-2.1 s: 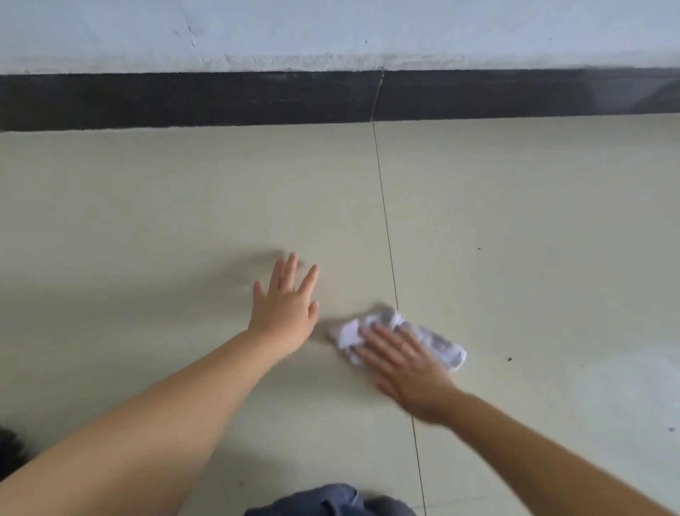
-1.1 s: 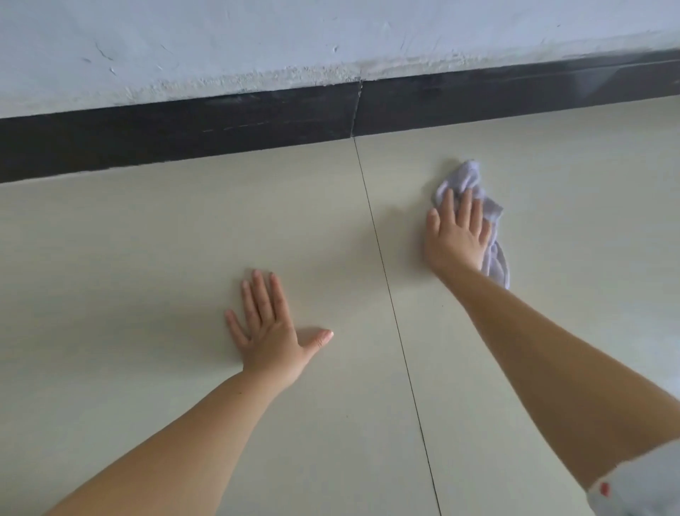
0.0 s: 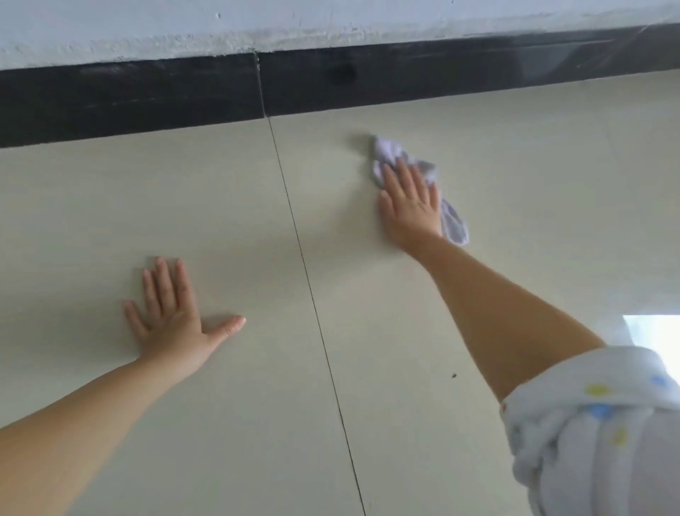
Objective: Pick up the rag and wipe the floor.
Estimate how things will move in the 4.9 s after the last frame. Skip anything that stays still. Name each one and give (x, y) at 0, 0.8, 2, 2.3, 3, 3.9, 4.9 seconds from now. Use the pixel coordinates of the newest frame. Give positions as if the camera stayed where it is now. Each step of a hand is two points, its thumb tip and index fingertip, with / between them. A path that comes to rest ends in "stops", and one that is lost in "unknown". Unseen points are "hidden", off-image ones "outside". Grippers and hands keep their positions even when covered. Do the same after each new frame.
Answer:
light purple cloth rag: (414, 185) (552, 276) (432, 328) (428, 304) (498, 246) (564, 170) (332, 165)
left hand: (242, 316)/(172, 260) (319, 314)/(309, 263) (364, 241)/(363, 203) (358, 260)/(354, 212) (357, 251)/(355, 204) (358, 279)/(303, 251) (359, 280)/(303, 251)
right hand: (384, 192)/(386, 162) (523, 281)/(537, 261) (438, 364)/(423, 317) (396, 362)/(389, 316) (457, 287)/(463, 257) (534, 175)/(552, 157) (335, 212)/(317, 181)

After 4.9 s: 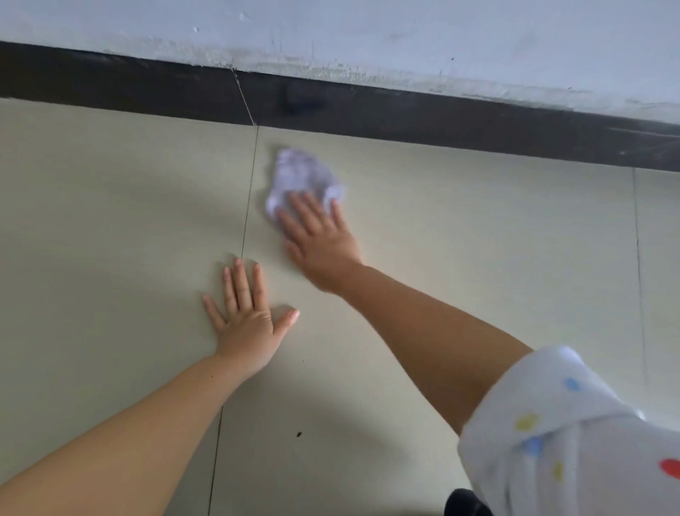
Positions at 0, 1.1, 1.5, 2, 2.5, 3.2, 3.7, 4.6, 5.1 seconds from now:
light purple cloth rag: (303, 189) (631, 229) (320, 264) (650, 351) (532, 340) (563, 314) (628, 290) outside (676, 198)
left hand: (296, 307)/(251, 263) (354, 301)/(341, 260) (299, 287)/(281, 256) (381, 321)/(372, 288) (386, 320)/(365, 291) (495, 325)/(491, 287) (542, 327)/(535, 248) (546, 326)/(536, 251) (542, 325)/(542, 251)
right hand: (290, 236)/(285, 201) (588, 240)/(604, 216) (302, 324)/(294, 288) (600, 345)/(623, 326) (509, 386)/(509, 346) (547, 358)/(543, 326) (585, 301)/(596, 275) (668, 232)/outside (637, 201)/(648, 180)

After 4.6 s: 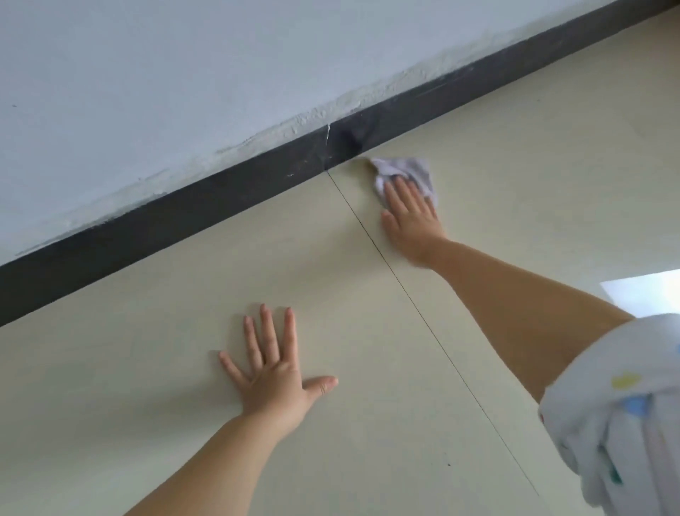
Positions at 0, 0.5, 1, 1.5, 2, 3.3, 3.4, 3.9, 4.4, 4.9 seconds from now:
light purple cloth rag: (404, 183) (373, 177) (264, 242) (427, 303) outside (292, 433) (281, 447) (424, 325) (575, 285) (408, 203)
left hand: (337, 372)/(281, 309) (335, 372)/(282, 308) (232, 370)/(201, 329) (174, 463)/(151, 423) (148, 466)/(144, 431) (184, 482)/(153, 437) (208, 468)/(180, 418) (295, 390)/(283, 339) (341, 399)/(303, 324) (339, 403)/(294, 329)
right hand: (388, 208)/(390, 180) (345, 198)/(347, 171) (255, 288)/(235, 257) (410, 348)/(408, 307) outside (305, 501)/(258, 450) (324, 496)/(262, 474) (413, 378)/(396, 325) (543, 311)/(550, 277) (410, 245)/(390, 196)

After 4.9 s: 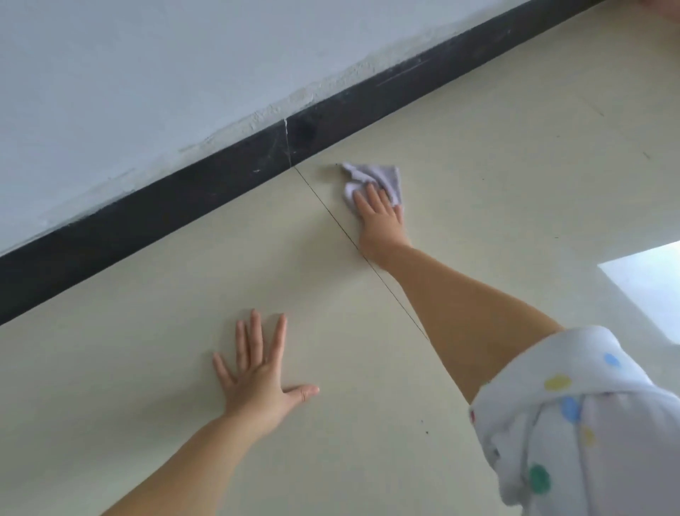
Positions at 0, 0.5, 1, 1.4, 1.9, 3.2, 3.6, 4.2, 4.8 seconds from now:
light purple cloth rag: (373, 189) (351, 181) (475, 206) (369, 277) (357, 244) outside (441, 344) outside hidden
left hand: (318, 382)/(269, 313) (318, 381)/(275, 313) (317, 381)/(274, 315) (308, 371)/(270, 309) (126, 470)/(109, 417) outside/(27, 511) outside/(81, 494) unknown
right hand: (379, 230)/(356, 185) (345, 223)/(330, 177) (459, 238)/(455, 196) (370, 329)/(343, 275) (336, 273)/(332, 245) outside (451, 393)/(417, 342) outside/(322, 504) unknown

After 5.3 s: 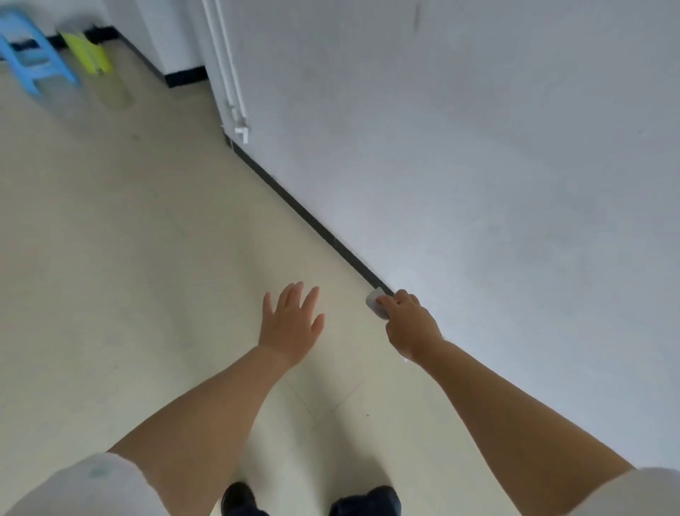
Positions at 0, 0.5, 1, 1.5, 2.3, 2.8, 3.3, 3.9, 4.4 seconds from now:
light purple cloth rag: (385, 312) (118, 295) (57, 221) (11, 150) outside outside outside outside outside
left hand: (320, 310)/(315, 283) (11, 329)/(2, 299) outside outside outside outside outside outside outside
right hand: (397, 317)/(382, 297) (122, 288)/(109, 276) (58, 215)/(47, 208) (10, 144)/(3, 141) outside outside outside outside outside

